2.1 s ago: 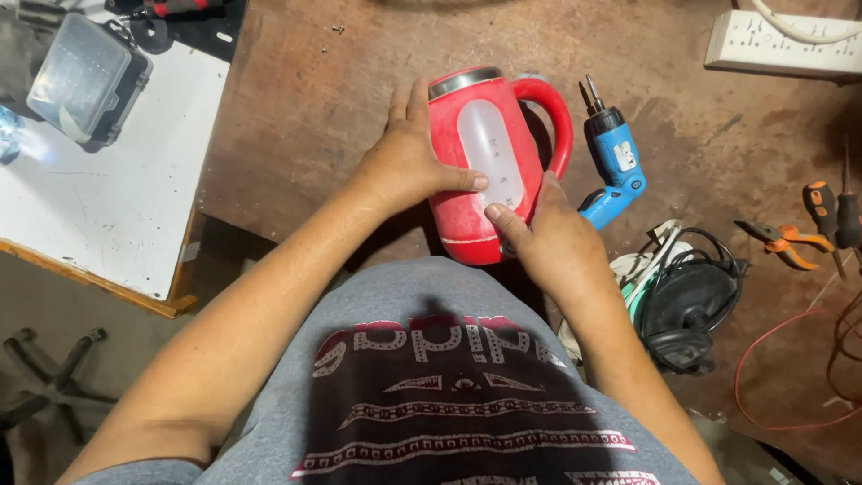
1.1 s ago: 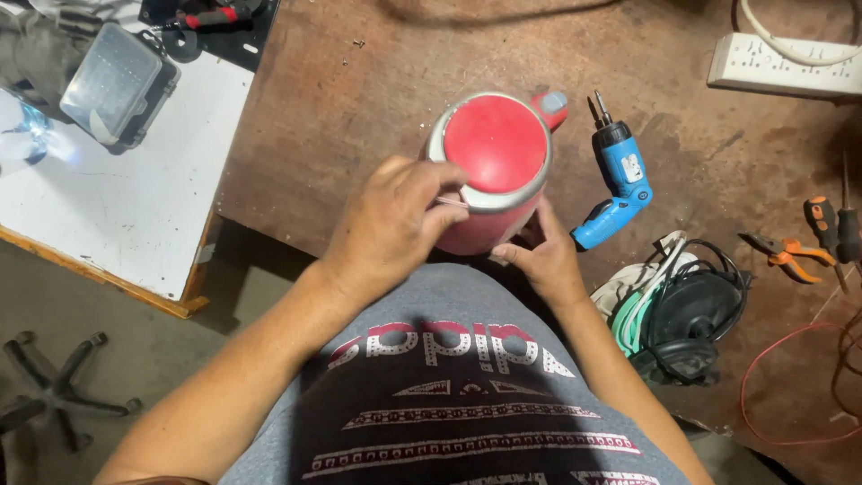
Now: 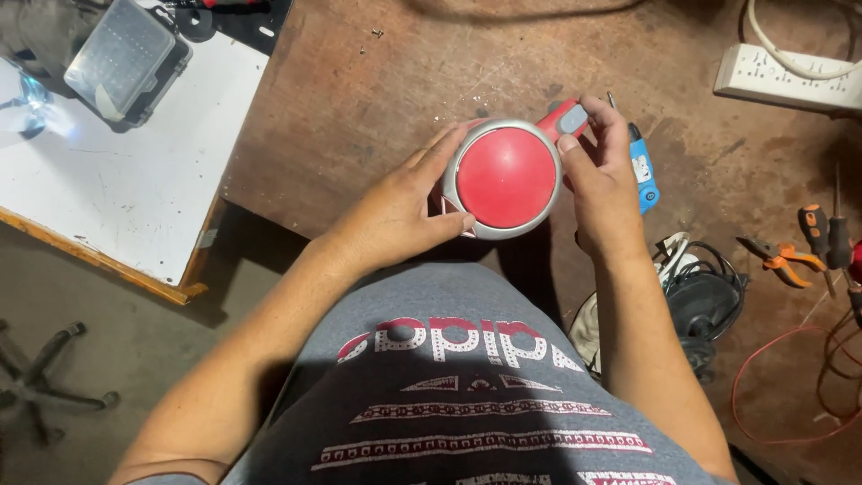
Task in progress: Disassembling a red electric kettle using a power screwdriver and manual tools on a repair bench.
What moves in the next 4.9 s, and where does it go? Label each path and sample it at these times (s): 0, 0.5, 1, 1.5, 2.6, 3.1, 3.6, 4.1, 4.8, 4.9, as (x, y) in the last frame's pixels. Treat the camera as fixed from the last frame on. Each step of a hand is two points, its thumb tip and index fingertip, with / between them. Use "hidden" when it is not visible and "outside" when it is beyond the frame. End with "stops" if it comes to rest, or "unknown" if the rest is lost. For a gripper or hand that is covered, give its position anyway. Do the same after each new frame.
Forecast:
red electric kettle: (504, 178) (508, 178) (493, 181) (505, 185) (475, 185) (477, 186) (427, 133) (435, 134) (429, 123) (429, 125)
left hand: (481, 226)/(474, 120) (482, 227)/(493, 122) (470, 231)/(476, 123) (451, 219)/(481, 128) (408, 228)/(415, 144) (436, 255)/(465, 169) (361, 167)/(371, 130) (375, 187)/(373, 148) (363, 177)/(367, 142) (363, 178)/(369, 146)
right hand: (562, 139)/(585, 98) (565, 131)/(568, 96) (468, 228)/(511, 134) (582, 132)/(578, 103) (538, 213)/(567, 165) (521, 199)/(548, 187) (509, 165)/(541, 160) (513, 176)/(549, 175) (505, 181)/(544, 176) (506, 181)/(543, 176)

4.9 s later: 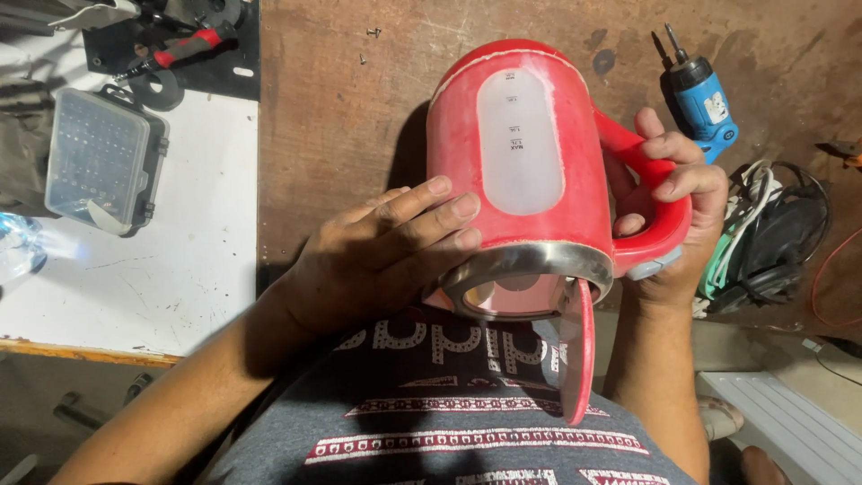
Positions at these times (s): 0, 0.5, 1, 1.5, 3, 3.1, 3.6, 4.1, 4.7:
red electric kettle: (521, 179) (518, 194) (516, 209) (500, 211) (551, 159) (556, 156) (530, 162) (525, 183) (550, 196)
left hand: (465, 265)/(473, 238) (467, 245)/(473, 219) (451, 229)/(469, 190) (429, 259)/(431, 167) (487, 190)/(491, 154) (493, 181)/(498, 154) (478, 184)/(458, 160) (496, 200)/(457, 151) (646, 309)/(677, 273)
right hand: (631, 222)/(667, 199) (618, 189)/(655, 183) (609, 184)/(627, 171) (592, 196)/(610, 181) (609, 143)/(617, 121) (604, 141)/(616, 117) (586, 174)/(604, 148) (574, 233)/(587, 175) (621, 234)/(608, 196)

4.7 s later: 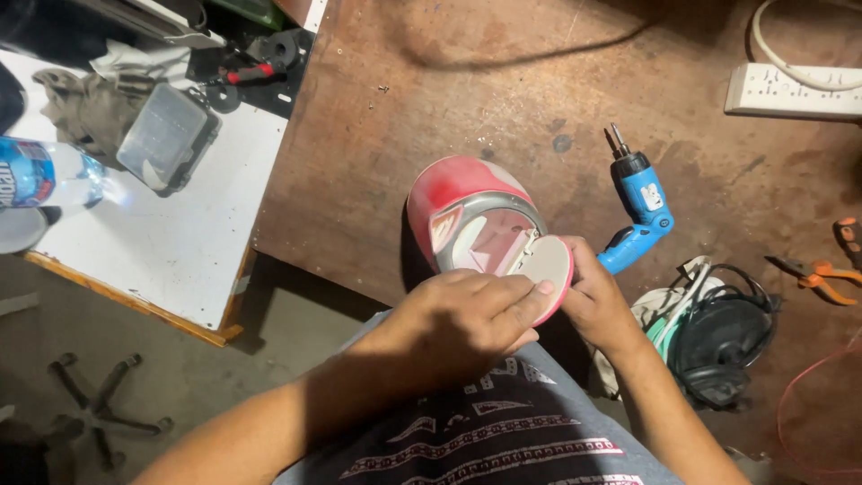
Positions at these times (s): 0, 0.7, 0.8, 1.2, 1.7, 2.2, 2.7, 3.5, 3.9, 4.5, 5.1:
red electric kettle: (478, 222) (490, 227) (496, 236) (503, 237) (509, 234) (495, 220) (505, 209) (501, 207) (500, 208) (500, 209) (494, 204)
blue power screwdriver: (641, 199) (641, 199) (641, 199) (648, 194) (753, 261) (739, 407) (769, 396) (747, 367) (751, 365) (727, 372) (731, 352)
left hand: (531, 329)/(545, 289) (535, 342)/(544, 318) (517, 346)/(520, 333) (484, 335)/(473, 345) (502, 316)/(473, 315) (563, 277)/(584, 231) (587, 248)/(610, 227) (594, 251)/(594, 244) (595, 250)/(595, 244) (595, 249)/(595, 245) (580, 236)/(597, 224)
right hand: (546, 278)/(543, 246) (538, 295)/(544, 262) (591, 257)/(599, 241) (624, 226)/(674, 225) (733, 312)/(780, 273) outside/(796, 403) outside/(845, 386) (828, 475)/(811, 342) (847, 480)/(821, 338) (798, 475)/(778, 337) (767, 436)/(783, 322)

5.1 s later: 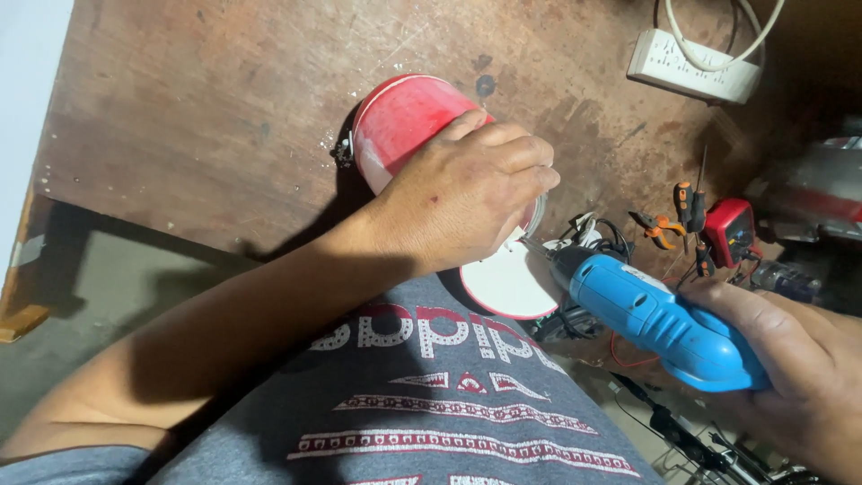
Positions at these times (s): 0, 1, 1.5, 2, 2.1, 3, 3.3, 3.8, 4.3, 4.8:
blue power screwdriver: (653, 313) (655, 324) (657, 331) (661, 326) (662, 326) (669, 330) (666, 339) (670, 324) (713, 281) (497, 231)
left hand: (527, 196)/(546, 184) (519, 199)/(549, 182) (522, 201)/(536, 198) (524, 216)/(507, 240) (523, 218)/(505, 240) (513, 231)/(503, 242) (515, 229)/(504, 243) (522, 210)/(509, 233) (522, 220)/(502, 230) (531, 224)/(516, 226)
right hand: (666, 378)/(697, 286) (667, 384)/(693, 287) (667, 391)/(690, 284) (687, 400)/(702, 281) (694, 390)/(702, 282) (702, 374)/(691, 276) (650, 405)/(681, 279) (688, 369)/(697, 275) (684, 319)/(739, 257) (499, 220)/(508, 203)

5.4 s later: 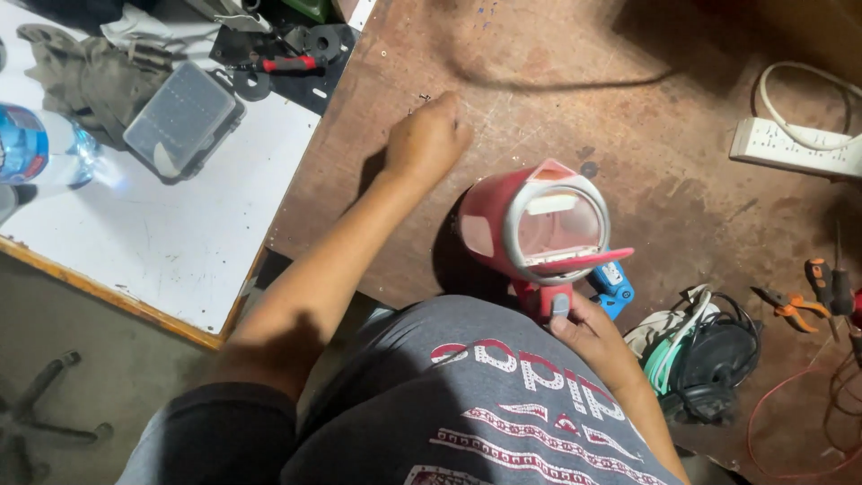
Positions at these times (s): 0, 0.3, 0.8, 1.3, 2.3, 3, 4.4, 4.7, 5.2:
red electric kettle: (536, 226) (548, 214) (547, 149) (509, 165) (495, 172) (490, 173) stops
blue power screwdriver: (612, 286) (612, 286) (612, 286) (599, 274) (683, 200) (666, 186) (679, 190) (660, 202) (663, 206)
left hand: (463, 123)/(454, 122) (413, 124)/(410, 122) (543, 162)/(583, 97) (516, 145)/(519, 128) (517, 162)/(505, 139) (516, 172)/(504, 140) (513, 173)/(501, 143) stops
right hand: (548, 318)/(538, 309) (573, 291)/(593, 273) (592, 144)/(633, 104) (603, 280)/(636, 272) (690, 261)/(761, 200) (667, 243)/(734, 180) (669, 244)/(732, 191) (632, 248)/(686, 242) (651, 269)/(720, 190)

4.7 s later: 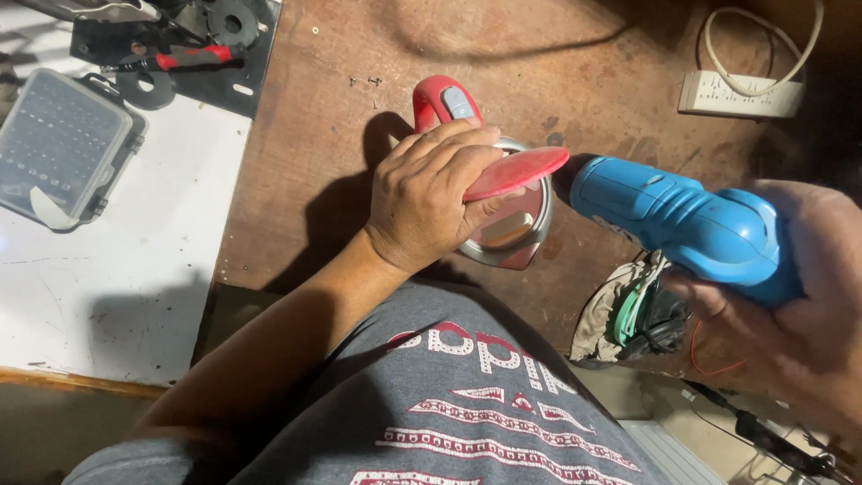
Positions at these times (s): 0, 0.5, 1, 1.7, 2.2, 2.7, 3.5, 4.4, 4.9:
blue power screwdriver: (680, 218) (677, 217) (679, 205) (681, 207) (680, 201) (681, 176) (736, 189) (584, 189) (603, 205)
left hand: (520, 192)/(496, 153) (519, 200)/(495, 153) (518, 189)/(496, 154) (518, 189)/(495, 154) (498, 205)/(466, 141) (527, 185)/(538, 217) (513, 177)/(543, 149) (452, 236)/(432, 241) (346, 123)/(343, 116)
right hand: (660, 272)/(705, 254) (674, 284)/(730, 195) (677, 264)/(739, 187) (677, 261)/(733, 186) (677, 254)/(738, 170) (676, 220)/(740, 134) (736, 221)/(753, 170) (586, 214)/(609, 198) (576, 246)/(588, 207)

